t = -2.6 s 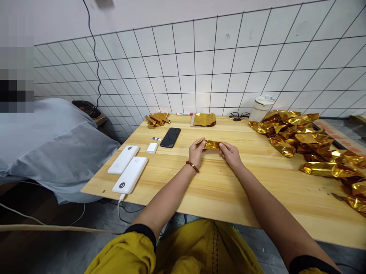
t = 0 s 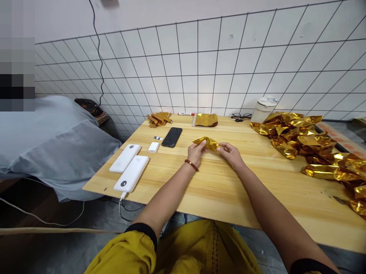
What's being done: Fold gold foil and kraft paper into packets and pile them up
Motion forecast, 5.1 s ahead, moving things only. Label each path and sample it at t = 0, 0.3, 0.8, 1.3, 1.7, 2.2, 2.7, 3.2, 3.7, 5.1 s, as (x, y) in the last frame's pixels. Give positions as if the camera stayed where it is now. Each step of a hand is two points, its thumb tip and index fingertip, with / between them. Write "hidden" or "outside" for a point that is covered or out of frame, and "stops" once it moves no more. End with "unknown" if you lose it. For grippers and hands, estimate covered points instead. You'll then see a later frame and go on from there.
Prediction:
folded gold foil packet: (208, 142) (210, 142) (214, 143) (217, 144) (217, 146) (215, 145) (214, 144) (215, 143) (213, 143) (210, 142)
right hand: (217, 148)/(216, 146) (217, 148)/(218, 151) (224, 143)/(226, 151) (229, 139)/(231, 147) (223, 145)/(223, 146) (221, 145)/(224, 150) (222, 143)/(221, 144) (224, 143)/(220, 140) (222, 144)/(217, 142) (219, 148)/(220, 139)

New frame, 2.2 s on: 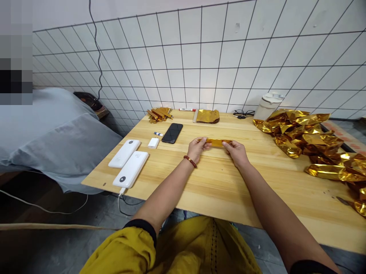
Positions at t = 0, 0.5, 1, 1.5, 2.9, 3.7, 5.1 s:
right hand: (223, 142)/(226, 147) (224, 140)/(222, 141) (225, 140)/(221, 137) (224, 141)/(218, 139) (220, 145)/(222, 136) (220, 143)/(219, 149) (223, 141)/(224, 140)

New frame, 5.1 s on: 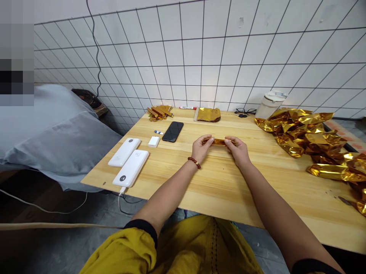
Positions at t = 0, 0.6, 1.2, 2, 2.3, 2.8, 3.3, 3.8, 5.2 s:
folded gold foil packet: (218, 142) (223, 138) (225, 136) (224, 137) (225, 137) (224, 138) (225, 137) (222, 136) (226, 134)
left hand: (215, 138)/(212, 136) (218, 132)/(215, 130) (215, 135)/(213, 134) (214, 139)/(214, 137) (215, 136)/(212, 133) (219, 135)/(218, 132) (218, 134)/(218, 131) (213, 128)/(217, 130) (218, 132)/(220, 131)
right hand: (225, 140)/(225, 138) (234, 135)/(234, 133) (236, 136)/(236, 136) (233, 137)/(233, 139) (237, 136)/(237, 138) (233, 137)/(233, 139) (235, 135)/(235, 138) (232, 136)/(233, 138) (233, 135)/(231, 132)

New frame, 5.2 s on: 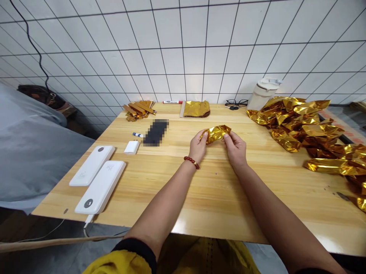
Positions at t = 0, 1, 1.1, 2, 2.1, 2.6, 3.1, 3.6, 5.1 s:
folded gold foil packet: (217, 133) (225, 136) (228, 140) (226, 138) (225, 139) (223, 142) (219, 136) (219, 136) (222, 134)
left hand: (208, 131)/(210, 130) (214, 136)/(208, 128) (220, 142)/(213, 130) (219, 139)/(220, 137) (218, 139)/(220, 137) (211, 136)/(208, 133) (209, 134)/(212, 133) (211, 133)/(210, 131) (206, 130)/(207, 129)
right hand: (225, 134)/(222, 130) (239, 132)/(233, 142) (241, 132)/(236, 141) (234, 136)/(233, 134) (234, 137)/(233, 135) (235, 137)/(236, 134) (230, 137)/(229, 134) (232, 136)/(231, 133) (239, 130)/(240, 138)

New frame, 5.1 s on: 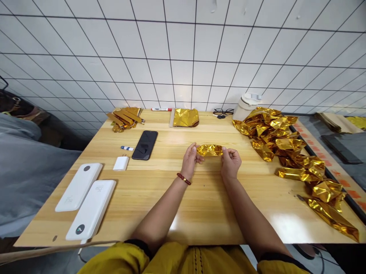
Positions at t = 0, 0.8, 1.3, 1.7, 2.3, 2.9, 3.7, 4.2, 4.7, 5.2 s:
folded gold foil packet: (210, 150) (207, 151) (209, 152) (211, 148) (251, 127) hidden hidden hidden hidden hidden
left hand: (195, 147)/(197, 143) (198, 148)/(197, 142) (204, 151)/(203, 145) (193, 146)/(196, 142) (196, 147)/(197, 146) (135, 158)/(140, 153) (189, 129)/(190, 123) (189, 126)/(192, 127) (193, 126)/(193, 122) (190, 125)/(191, 126)
right hand: (225, 147)/(226, 153) (217, 151)/(220, 152) (216, 152)/(215, 146) (222, 149)/(219, 147) (255, 121)/(258, 119) (202, 157)/(202, 154) (200, 158)/(198, 156) stops

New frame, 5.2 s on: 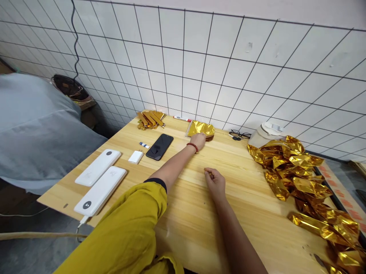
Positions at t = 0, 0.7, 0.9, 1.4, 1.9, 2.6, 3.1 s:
kraft-backed gold foil sheet: (201, 130) (207, 149) (203, 176) (195, 181) (204, 167) (209, 166) (203, 158)
left hand: (205, 139)/(205, 139) (201, 132)/(199, 134) (200, 157)/(197, 154) (193, 162)/(194, 158) (194, 161)/(194, 150) (194, 157)/(191, 145) (202, 169)/(206, 162)
right hand: (206, 172)/(204, 170) (226, 168)/(224, 163) (238, 167)/(230, 163) (212, 172)/(215, 163) (218, 169)/(221, 165) (221, 167)/(225, 162) (210, 173)/(217, 161)

